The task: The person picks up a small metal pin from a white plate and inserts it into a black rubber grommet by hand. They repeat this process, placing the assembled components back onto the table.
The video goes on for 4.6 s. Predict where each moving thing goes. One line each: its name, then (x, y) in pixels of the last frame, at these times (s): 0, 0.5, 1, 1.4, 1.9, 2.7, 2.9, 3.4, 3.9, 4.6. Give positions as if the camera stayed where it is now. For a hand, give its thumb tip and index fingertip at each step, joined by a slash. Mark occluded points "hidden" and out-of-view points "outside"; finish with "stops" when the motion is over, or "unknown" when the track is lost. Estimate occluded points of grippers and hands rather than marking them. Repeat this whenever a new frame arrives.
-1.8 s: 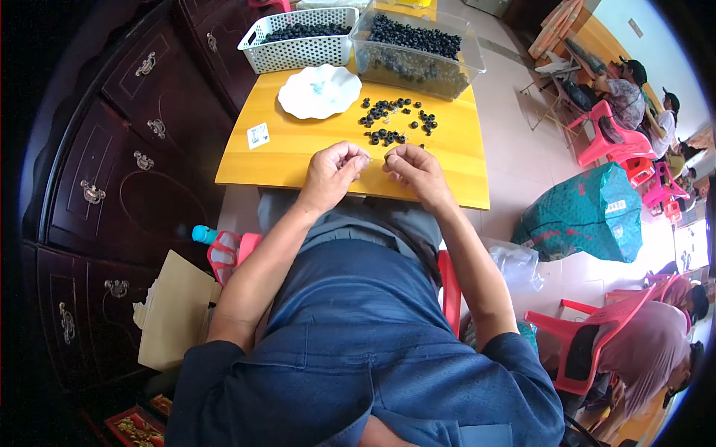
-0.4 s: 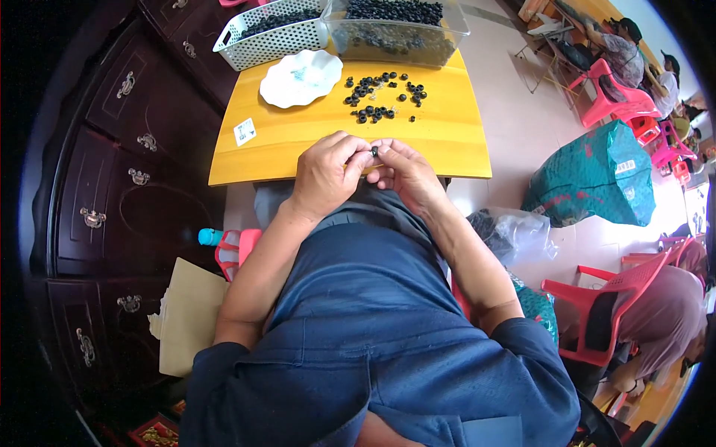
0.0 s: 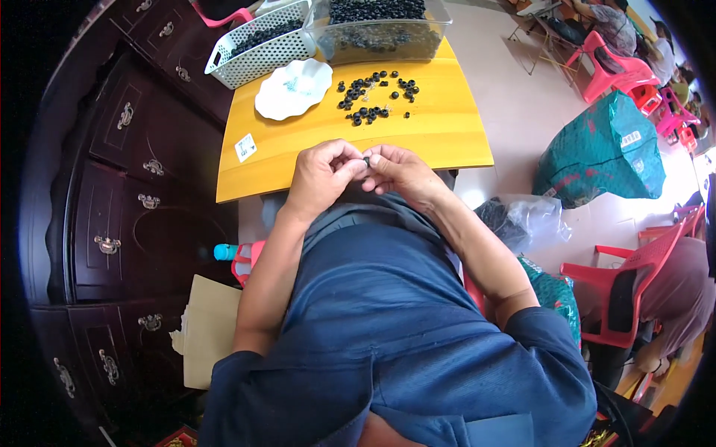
black rubber grommet: (367, 161) (368, 154) (394, 128) (397, 127) (389, 133) (375, 145) (373, 146) (372, 148) (370, 152) (366, 163)
left hand: (359, 162)/(357, 159) (363, 158)/(361, 155) (361, 124)/(359, 119) (371, 122)/(366, 118) (361, 138)/(359, 135) (367, 150)/(363, 147) (367, 151)/(363, 147) (367, 154)/(364, 148) (366, 160)/(362, 150) (374, 172)/(371, 162)
right hand: (373, 154)/(363, 160) (372, 152)/(362, 157) (402, 129)/(394, 127) (407, 128)/(399, 124) (399, 131)/(391, 128) (384, 142)/(380, 143) (383, 143)/(379, 143) stops

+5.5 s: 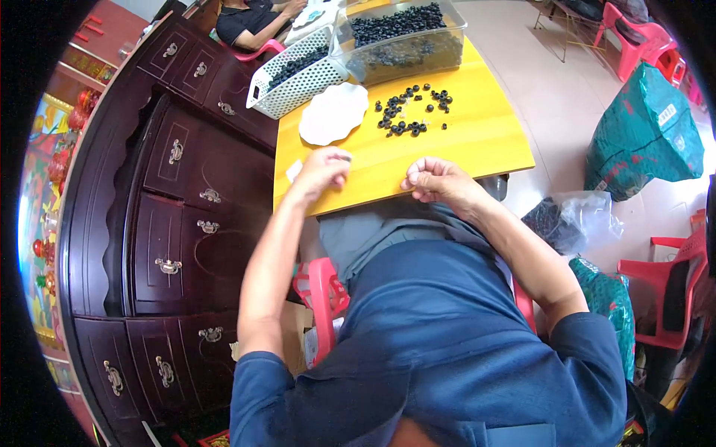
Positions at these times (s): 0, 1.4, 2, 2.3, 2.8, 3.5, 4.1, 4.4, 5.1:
black rubber grommet: hidden hidden hidden hidden hidden (412, 133) (422, 137) (415, 153) (417, 158)
small metal pin: hidden hidden hidden hidden hidden (378, 164) (395, 153) (411, 156) hidden
left hand: (350, 163)/(352, 158) (424, 124)/(424, 126) (422, 121)/(421, 120) (421, 125)/(421, 125) (403, 117)/(401, 116) (374, 168)/(374, 162) (390, 157)/(390, 153) (409, 157)/(407, 155) (406, 166)/(403, 163)
right hand: (411, 176)/(410, 179) (456, 284)/(446, 281) (456, 133)/(453, 135) (458, 133)/(455, 135) (453, 132)/(450, 134) (416, 139)/(415, 133) (425, 130)/(416, 137) (426, 146)/(413, 148) (429, 150)/(418, 155)

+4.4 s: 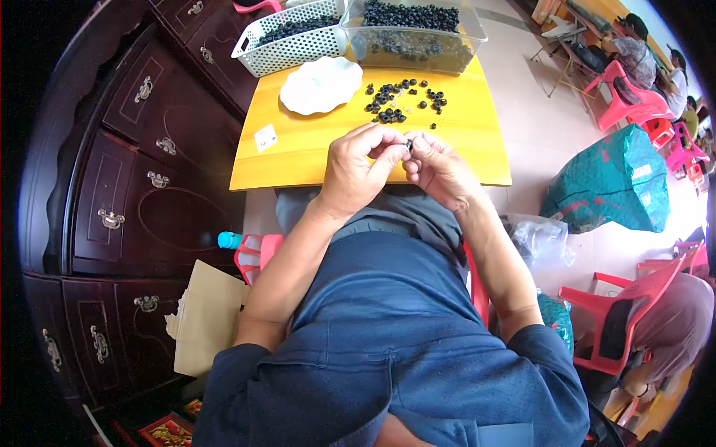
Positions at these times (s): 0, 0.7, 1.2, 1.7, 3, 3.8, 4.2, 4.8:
black rubber grommet: (408, 145) (406, 150) (397, 156) (449, 130) (416, 143) (413, 144) stops
left hand: (403, 148)/(401, 144) (395, 156)/(392, 152) (394, 160)/(389, 157) (412, 129)/(411, 119) (409, 143)/(414, 135) (404, 144)/(408, 139) (399, 145)/(398, 124) (402, 147)/(400, 121)
right hand: (421, 141)/(405, 140) (419, 145)/(406, 147) (406, 152)/(396, 156) (459, 131)/(448, 129) (424, 144)/(413, 137) (419, 145)/(410, 137) stops

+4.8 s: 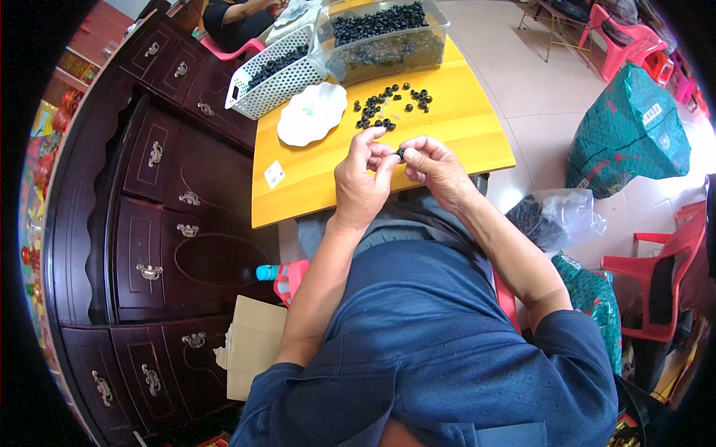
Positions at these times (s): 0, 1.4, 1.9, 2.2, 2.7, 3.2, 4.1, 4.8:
black rubber grommet: (401, 153) (399, 166) (397, 171) (401, 166) (390, 168) (389, 163) (405, 151) (247, 50)
left hand: (393, 156)/(382, 132) (401, 175)/(398, 162) (402, 177)/(396, 169) (405, 178)/(402, 165) (391, 174)/(391, 166) (389, 169)/(389, 162) (403, 155)/(403, 141) (251, 51)/(249, 44)
right hand: (408, 151)/(404, 146) (407, 161)/(409, 152) (406, 167)/(409, 160) (409, 161)/(411, 157) (397, 165)/(399, 160) (394, 158)/(398, 158) (419, 156)/(423, 159) (398, 161)/(402, 158)

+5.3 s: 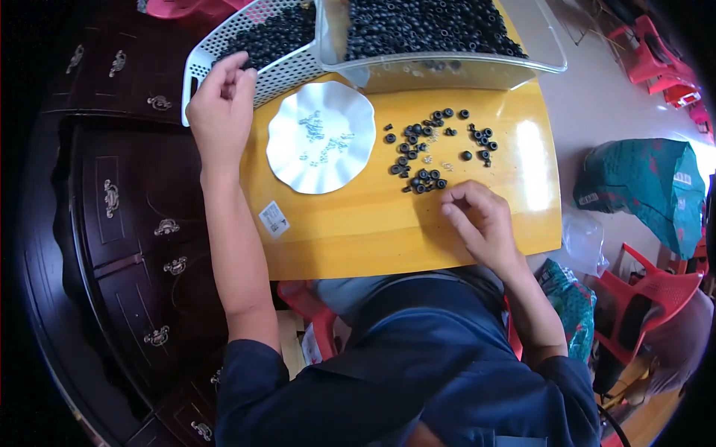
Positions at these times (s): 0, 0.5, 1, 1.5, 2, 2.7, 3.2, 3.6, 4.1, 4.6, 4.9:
black rubber grommet: hidden (442, 185) (464, 194) (469, 188) (471, 198) (456, 184) (407, 190) hidden hidden hidden hidden
left hand: (252, 75)/(246, 59) (423, 185)/(423, 179) (426, 175)/(426, 168) (424, 163)/(420, 164) (437, 170)/(432, 168) (447, 186)/(444, 180) (403, 195)/(398, 188) (386, 204)/(377, 195) (407, 194)/(402, 188) (420, 186)/(419, 185) (425, 186)/(419, 191)
right hand: (447, 209)/(448, 204) (445, 190)/(449, 178) (461, 200)/(469, 188) (465, 196)/(464, 184) (467, 205)/(466, 192) (465, 185)/(454, 182) (417, 182)/(407, 194) (397, 188)/(395, 203) (420, 184)/(417, 201) (431, 183)/(422, 195) (433, 185)/(422, 199)

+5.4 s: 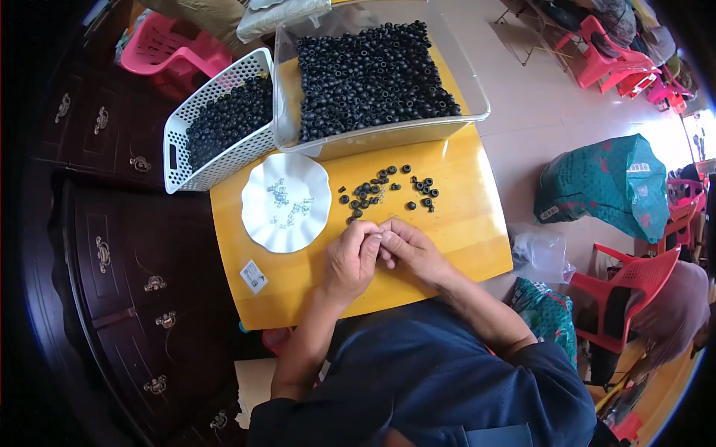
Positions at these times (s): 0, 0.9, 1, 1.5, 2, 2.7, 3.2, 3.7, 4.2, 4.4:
black rubber grommet: hidden hidden hidden hidden (410, 231) (398, 237) (396, 238) (388, 252) (383, 261) (382, 263)
small black plug: hidden hidden hidden hidden hidden hidden (366, 247) (374, 254) (378, 262) hidden
left hand: (377, 232)/(374, 233) (357, 236)/(357, 235) (361, 242)/(360, 240) (362, 249)/(362, 248) (374, 253)/(372, 250) (378, 249)/(373, 245) (364, 253)/(360, 249) (367, 255)/(366, 239) (373, 262)/(372, 244) (373, 264)/(374, 244)
right hand: (383, 233)/(378, 244) (399, 215)/(402, 212) (403, 210)/(406, 208) (401, 208)/(396, 196) (407, 233)/(402, 222) (398, 243)/(389, 228) (397, 242)/(391, 230) (390, 253)/(392, 236) (386, 264)/(387, 248) (383, 267)/(383, 251)

